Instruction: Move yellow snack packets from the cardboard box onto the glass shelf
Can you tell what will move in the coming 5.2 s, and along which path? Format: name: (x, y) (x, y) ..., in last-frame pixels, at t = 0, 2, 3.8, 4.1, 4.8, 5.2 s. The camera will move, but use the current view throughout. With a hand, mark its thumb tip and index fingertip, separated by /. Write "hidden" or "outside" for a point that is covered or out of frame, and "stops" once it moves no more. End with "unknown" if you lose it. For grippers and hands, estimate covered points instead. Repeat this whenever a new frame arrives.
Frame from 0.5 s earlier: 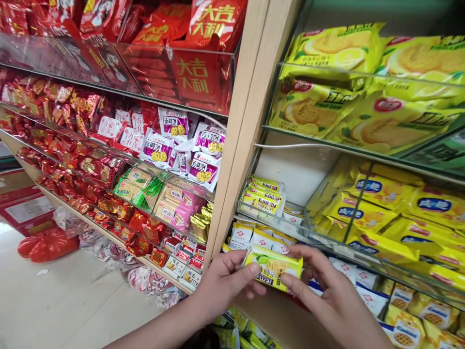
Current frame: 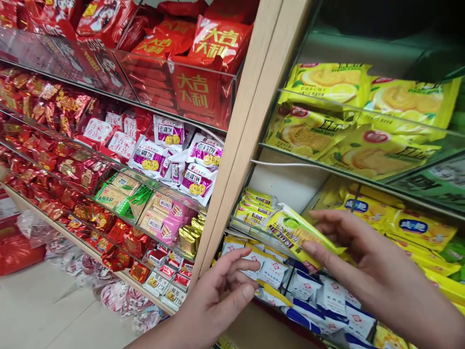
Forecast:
small yellow snack packet: (299, 236) (291, 215) (291, 211) (291, 211) (291, 211) hidden
small yellow snack packet: hidden hidden hidden outside (330, 239) (285, 213)
left hand: (254, 290)/(253, 252) (222, 297)/(231, 299) (224, 318)/(245, 315) outside/(305, 330) (240, 287)/(249, 274) (238, 291)/(247, 291)
right hand: (303, 249)/(305, 225) (290, 203)/(292, 201) unknown

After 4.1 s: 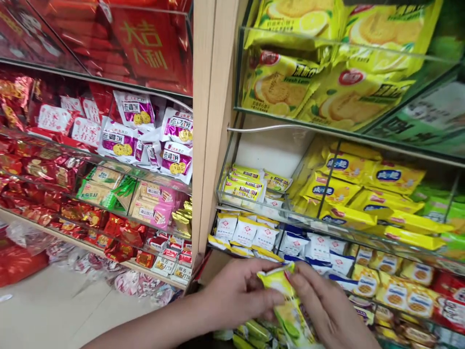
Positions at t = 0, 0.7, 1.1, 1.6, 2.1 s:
small yellow snack packet: (291, 308) (308, 198) (271, 184) hidden hidden
left hand: (292, 308)/(290, 278) (231, 255)/(239, 243) (232, 259)/(240, 258) (232, 261)/(238, 264) (231, 264)/(238, 265)
right hand: (292, 282)/(284, 286) (306, 208)/(309, 198) (274, 179)/(273, 181) (270, 182)/(271, 181) unknown

